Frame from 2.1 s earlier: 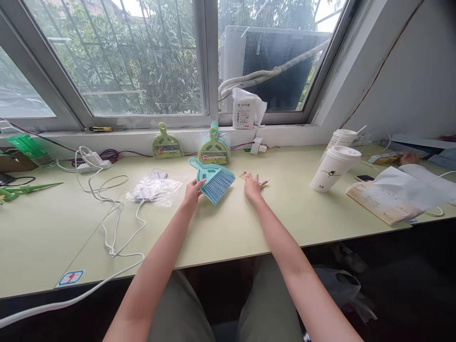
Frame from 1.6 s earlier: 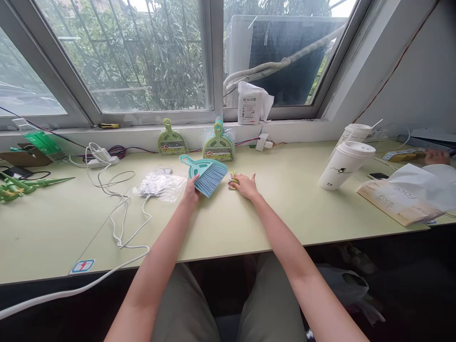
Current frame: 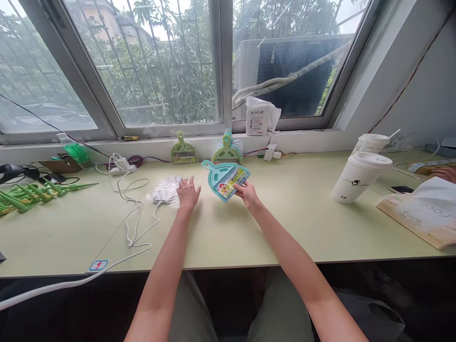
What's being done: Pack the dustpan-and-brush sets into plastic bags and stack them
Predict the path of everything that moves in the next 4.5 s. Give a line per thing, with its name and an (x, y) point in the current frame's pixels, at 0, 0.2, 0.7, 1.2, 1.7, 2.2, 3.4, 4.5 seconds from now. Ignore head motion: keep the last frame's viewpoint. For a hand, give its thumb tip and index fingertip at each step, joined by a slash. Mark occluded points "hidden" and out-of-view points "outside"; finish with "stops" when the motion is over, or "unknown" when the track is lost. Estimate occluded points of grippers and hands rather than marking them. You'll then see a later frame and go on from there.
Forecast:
teal dustpan-and-brush set: (227, 179) (233, 180) (238, 184) (230, 189) (222, 188) (221, 176) (232, 171) (230, 173)
colorful label card: (232, 183) (237, 183) (243, 184) (236, 189) (227, 189) (225, 183) (237, 178) (234, 182)
clear plastic bag: (170, 190) (191, 185) (198, 184) (197, 180) (204, 174) (211, 164) (227, 163) (227, 170)
left hand: (200, 186)/(197, 181) (201, 197)/(212, 195) (202, 193)/(202, 191) (195, 187)/(198, 185) (207, 184)/(208, 182) unknown
right hand: (233, 185)/(236, 182) (239, 185)/(241, 181) (245, 185)/(246, 181) (237, 190)/(238, 185) (227, 190)/(229, 187) (226, 183)/(228, 182) (234, 180)/(240, 178) (243, 175)/(242, 177)

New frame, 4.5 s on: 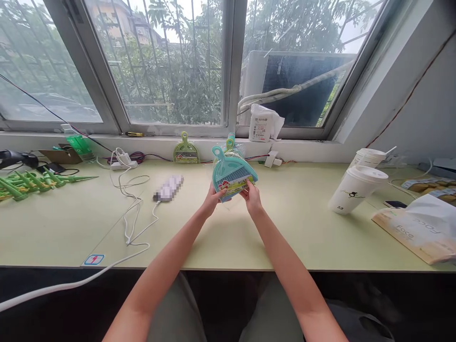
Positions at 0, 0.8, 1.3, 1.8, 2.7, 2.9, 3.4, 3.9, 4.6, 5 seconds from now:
teal dustpan-and-brush set: (232, 176) (231, 176) (230, 175) (230, 175) (230, 168) (230, 171) (230, 173) (230, 175) (219, 179) (226, 181)
colorful label card: (236, 184) (234, 183) (234, 185) (234, 183) (234, 176) (233, 178) (232, 181) (232, 182) (221, 183) (228, 188)
clear plastic bag: (232, 172) (231, 173) (230, 172) (230, 172) (230, 167) (230, 170) (230, 172) (230, 174) (220, 178) (226, 180)
left hand: (227, 189)/(223, 178) (227, 192)/(225, 180) (223, 186)/(221, 177) (223, 187)/(219, 176) (206, 178)/(227, 174) (218, 180)/(224, 176) (223, 185)/(221, 177) (224, 186)/(221, 178) (213, 186)/(213, 182) (222, 192)/(221, 186)
right hand: (245, 178)/(243, 181) (237, 185)/(242, 181) (236, 187)/(240, 181) (237, 183)/(241, 178) (235, 183)/(239, 179) (236, 184)/(240, 179) (234, 186)/(238, 180) (233, 186)/(237, 182) (241, 186)/(237, 186) (243, 183)/(241, 184)

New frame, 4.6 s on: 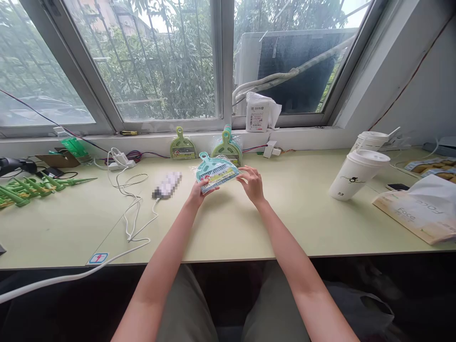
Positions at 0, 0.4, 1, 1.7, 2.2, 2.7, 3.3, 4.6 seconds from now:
teal dustpan-and-brush set: (216, 173) (223, 174) (230, 173) (222, 172) (189, 152) (182, 152) (181, 151) (181, 148)
colorful label card: (219, 177) (225, 181) (231, 181) (222, 183) (191, 161) (182, 159) stops
clear plastic bag: (217, 172) (223, 173) (230, 172) (222, 171) (189, 151) (182, 151) (181, 150) (181, 147)
left hand: (210, 180)/(211, 176) (219, 185)/(218, 180) (223, 184)/(212, 170) (206, 181)/(207, 179) (175, 177)/(178, 175) (177, 180)/(183, 180) (179, 181)/(185, 181) (185, 181)/(190, 181)
right hand: (239, 178)/(235, 178) (241, 175)/(239, 176) (242, 179)/(246, 174) (231, 185)/(234, 178) (202, 161)/(202, 158) (191, 159)/(194, 154) (191, 158)/(194, 151) (236, 163)/(240, 162)

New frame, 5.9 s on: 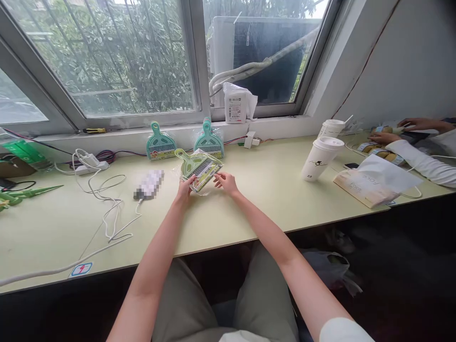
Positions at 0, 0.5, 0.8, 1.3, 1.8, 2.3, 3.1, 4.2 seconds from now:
green dustpan: (199, 169) (207, 171) (201, 176) (204, 183) (216, 169) (204, 180) (216, 187) (211, 188)
green brush with gray bristles: (201, 169) (207, 171) (202, 176) (206, 183) (217, 169) (204, 182) (215, 187) (251, 184)
colorful label card: (205, 176) (212, 175) (207, 179) (211, 183) (222, 171) (243, 164) (278, 172) (278, 172)
clear plastic bag: (201, 170) (208, 173) (196, 168) (185, 188) (153, 190) stops
left hand: (196, 175)/(192, 170) (187, 169)/(194, 171) (173, 169)/(179, 170) (178, 172)/(178, 173) (182, 170)/(181, 166) (191, 173)/(194, 175) (206, 175)/(210, 173) (195, 182)/(198, 180)
right hand: (213, 174)/(213, 178) (215, 175)/(220, 170) (211, 178)/(213, 173) (216, 181)/(215, 174) (226, 173)/(229, 168) (243, 169)/(240, 169) (219, 172)/(218, 175) (245, 173)/(247, 173)

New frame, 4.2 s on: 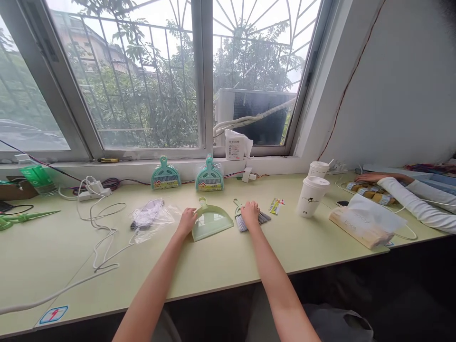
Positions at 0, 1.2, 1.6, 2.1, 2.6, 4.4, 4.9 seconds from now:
green dustpan: (210, 220) (225, 214) (223, 215) (223, 215) (225, 214) hidden (203, 203)
green brush with gray bristles: (250, 218) (224, 214) (222, 214) (223, 215) (223, 218) hidden (203, 203)
colorful label card: (276, 206) (276, 206) (276, 206) (276, 206) (276, 206) (229, 202) (210, 208)
left hand: (196, 213)/(198, 211) (217, 223)/(216, 226) (204, 219)/(212, 218) (204, 220)/(211, 222) (209, 208)/(206, 199) unknown
right hand: (244, 207)/(246, 206) (219, 214)/(219, 213) (217, 216)/(216, 215) (218, 218)/(217, 216) (216, 210)/(218, 209) (228, 201)/(228, 199) (205, 216)/(204, 204)

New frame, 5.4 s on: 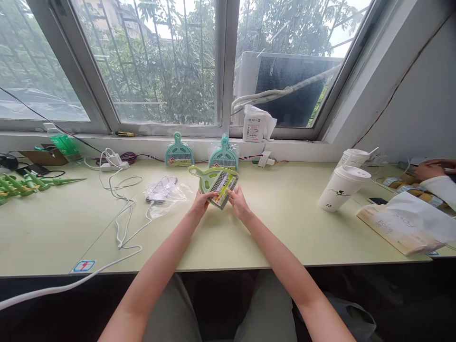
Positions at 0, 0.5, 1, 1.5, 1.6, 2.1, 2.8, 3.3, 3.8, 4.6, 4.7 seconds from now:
green dustpan: (217, 184) (228, 183) (220, 197) (228, 195) (228, 195) (221, 190) (223, 180) (226, 177) (230, 174) (223, 180) (225, 179)
green brush with gray bristles: (218, 184) (229, 183) (222, 197) (230, 194) (230, 194) (222, 189) (225, 180) (227, 179) (231, 176) (225, 179) (227, 178)
colorful label card: (225, 190) (234, 188) (227, 197) (235, 195) (235, 195) (225, 193) (227, 186) (232, 184) stops
clear plastic bag: (168, 194) (168, 194) (172, 195) (178, 195) (178, 195) (202, 175) (212, 167) (217, 170) (220, 168) (219, 174) (221, 172)
left hand: (218, 194)/(212, 183) (198, 186)/(189, 176) (197, 196)/(196, 186) (194, 196)/(193, 185) (194, 194)/(193, 183) (210, 188)/(209, 180) (202, 177)/(196, 173) (226, 191)/(218, 176) (222, 186)/(209, 176) (222, 193)/(224, 194) (223, 193)/(225, 193)
right hand: (225, 189)/(228, 182) (232, 189)/(234, 185) (226, 200)/(227, 195) (235, 198)/(235, 192) (234, 198)/(235, 192) (225, 194)/(227, 189) (229, 188)/(232, 184) (230, 187)/(234, 183) (233, 186)/(236, 182) (226, 189)/(229, 186) (228, 188)/(230, 186)

